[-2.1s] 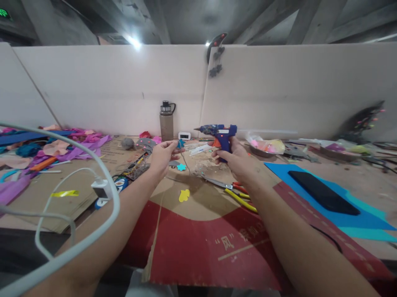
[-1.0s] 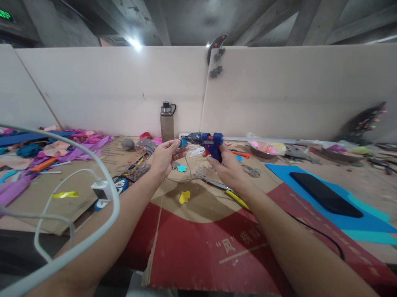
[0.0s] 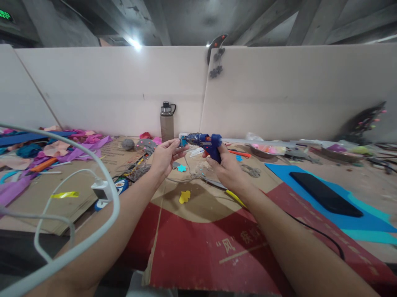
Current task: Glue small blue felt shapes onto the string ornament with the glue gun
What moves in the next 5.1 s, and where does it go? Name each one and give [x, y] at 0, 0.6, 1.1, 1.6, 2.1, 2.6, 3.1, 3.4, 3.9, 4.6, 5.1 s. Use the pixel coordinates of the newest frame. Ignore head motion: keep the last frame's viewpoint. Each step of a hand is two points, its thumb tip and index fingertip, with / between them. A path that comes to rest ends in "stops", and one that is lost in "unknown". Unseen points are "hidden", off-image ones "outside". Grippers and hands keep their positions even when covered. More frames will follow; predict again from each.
blue hot glue gun: [208, 142] [209, 141] [209, 141] [206, 144] [221, 149] [219, 162] [225, 163] stops
blue felt flower on twine: [183, 141] [182, 141] [182, 141] [180, 141] [183, 144] [187, 146] [195, 151] [198, 152] [202, 155] stops
left hand: [181, 140]/[179, 141] [179, 139]/[179, 140] [179, 140]/[178, 140] [177, 139]/[177, 140] [180, 142]/[179, 144] [185, 144]/[184, 145] [193, 150]/[193, 150] [196, 150]/[194, 151] [200, 155]/[199, 155] [203, 155]/[203, 158] [197, 147]/[201, 156]
right hand: [208, 157]/[204, 147] [210, 156]/[205, 150] [210, 156]/[205, 148] [209, 156]/[203, 145] [220, 159]/[223, 157] [224, 165]/[225, 168] [196, 159]/[204, 152] [204, 155]/[204, 155] [207, 152]/[209, 150] [205, 155]/[206, 157] [207, 153]/[212, 158]

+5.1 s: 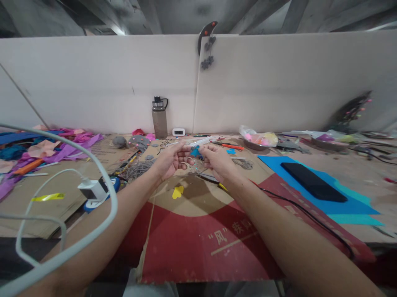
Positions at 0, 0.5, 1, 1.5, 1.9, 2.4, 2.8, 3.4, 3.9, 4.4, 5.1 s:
blue felt flower on twine: [195, 152] [198, 151] [197, 152] [194, 153] [194, 153] [191, 156] [188, 156] [190, 157] [188, 156] [191, 157] [191, 159]
left hand: [187, 141]/[192, 151] [172, 149]/[172, 152] [175, 141]/[170, 152] [174, 145]/[173, 144] [179, 141]/[186, 150] [191, 153]/[192, 155] [188, 153]/[187, 156] [192, 153]/[191, 158] [190, 151]/[190, 157] [190, 155]/[189, 159] [187, 149]/[188, 159]
right hand: [198, 148]/[203, 153] [201, 148]/[209, 152] [200, 147]/[204, 153] [196, 149]/[199, 154] [197, 149]/[199, 154] [193, 153]/[196, 157] [191, 153]/[190, 155] [194, 152]/[194, 158] [194, 154]/[193, 154] [195, 154]/[194, 154] [195, 155]/[194, 158]

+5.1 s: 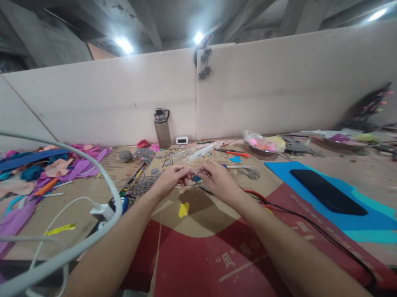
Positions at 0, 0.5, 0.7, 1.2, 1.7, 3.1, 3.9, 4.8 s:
blue hot glue gun: [223, 167] [223, 167] [223, 167] [223, 167] hidden [204, 156] [202, 159] [201, 160]
blue felt flower on twine: [196, 177] [197, 179] [196, 176] [186, 170] [180, 163] stops
left hand: [191, 168]/[192, 177] [197, 179]/[195, 180] [196, 177]/[194, 176] [187, 167]/[184, 168] [182, 163]/[179, 163] [181, 165]/[181, 167] stops
right hand: [199, 173]/[198, 176] [199, 174]/[197, 174] [200, 173]/[197, 171] [211, 162]/[209, 165] unknown

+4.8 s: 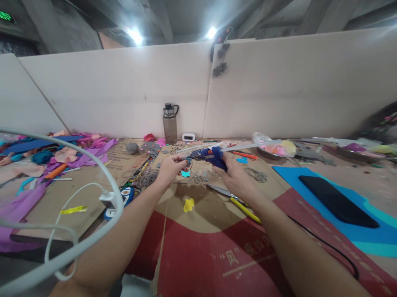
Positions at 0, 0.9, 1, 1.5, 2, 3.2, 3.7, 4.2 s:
blue hot glue gun: [212, 156] [211, 156] [211, 156] [211, 156] [203, 161] [213, 154] [198, 165] [218, 150]
right hand: [215, 166]/[211, 155] [215, 166]/[211, 155] [214, 166]/[212, 155] [215, 166]/[212, 156] [213, 169]/[205, 160] [214, 164]/[213, 158] [211, 171]/[202, 159] [215, 161]/[217, 157]

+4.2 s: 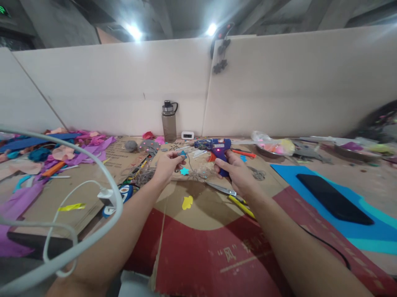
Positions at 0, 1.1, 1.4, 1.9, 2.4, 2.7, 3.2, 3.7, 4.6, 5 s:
blue hot glue gun: [217, 148] [210, 153] [199, 161] [219, 149] [220, 151] [214, 151] [213, 151] [212, 150] [221, 161] [230, 164]
blue felt flower on twine: [184, 153] [184, 154] [181, 152] [183, 154] [185, 155] [185, 155] [185, 154] [185, 155] [187, 156] [196, 159]
left hand: [187, 155]/[183, 156] [187, 156]/[185, 157] [185, 154]/[182, 155] [187, 155]/[183, 155] [190, 158]/[185, 157] [188, 157]/[184, 156] [189, 157]/[186, 156] [188, 157]/[185, 157] [191, 158]/[185, 157] [199, 164]/[192, 158]
right hand: [214, 159]/[216, 155] [211, 164]/[209, 153] [209, 169]/[201, 156] [216, 158]/[219, 154] [218, 160]/[222, 158] [213, 162]/[216, 158] [212, 163]/[214, 158] [212, 163]/[211, 152] [220, 167]/[225, 168] [204, 164]/[204, 158]

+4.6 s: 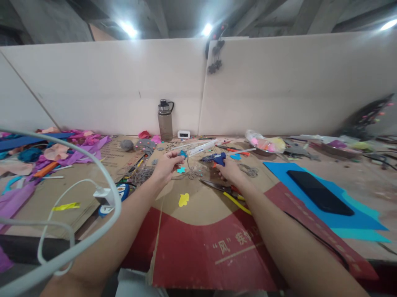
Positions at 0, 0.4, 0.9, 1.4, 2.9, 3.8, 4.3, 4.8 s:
blue hot glue gun: [216, 159] [224, 162] [224, 162] [224, 162] hidden hidden hidden hidden
blue felt flower on twine: [183, 154] [192, 158] [199, 163] [198, 172] [191, 157] [194, 166] [197, 166] [191, 162]
left hand: [187, 157]/[181, 156] [194, 163]/[188, 156] [201, 168]/[198, 161] [197, 164]/[197, 173] [191, 161]/[187, 162] [196, 160]/[194, 161] [198, 163]/[193, 163] [192, 159]/[187, 160]
right hand: [215, 165]/[220, 166] [199, 162]/[200, 156] [207, 162]/[203, 163] [204, 171]/[195, 170] [200, 166]/[200, 166] [203, 163]/[203, 166] [206, 160]/[206, 167] [205, 164]/[203, 166]

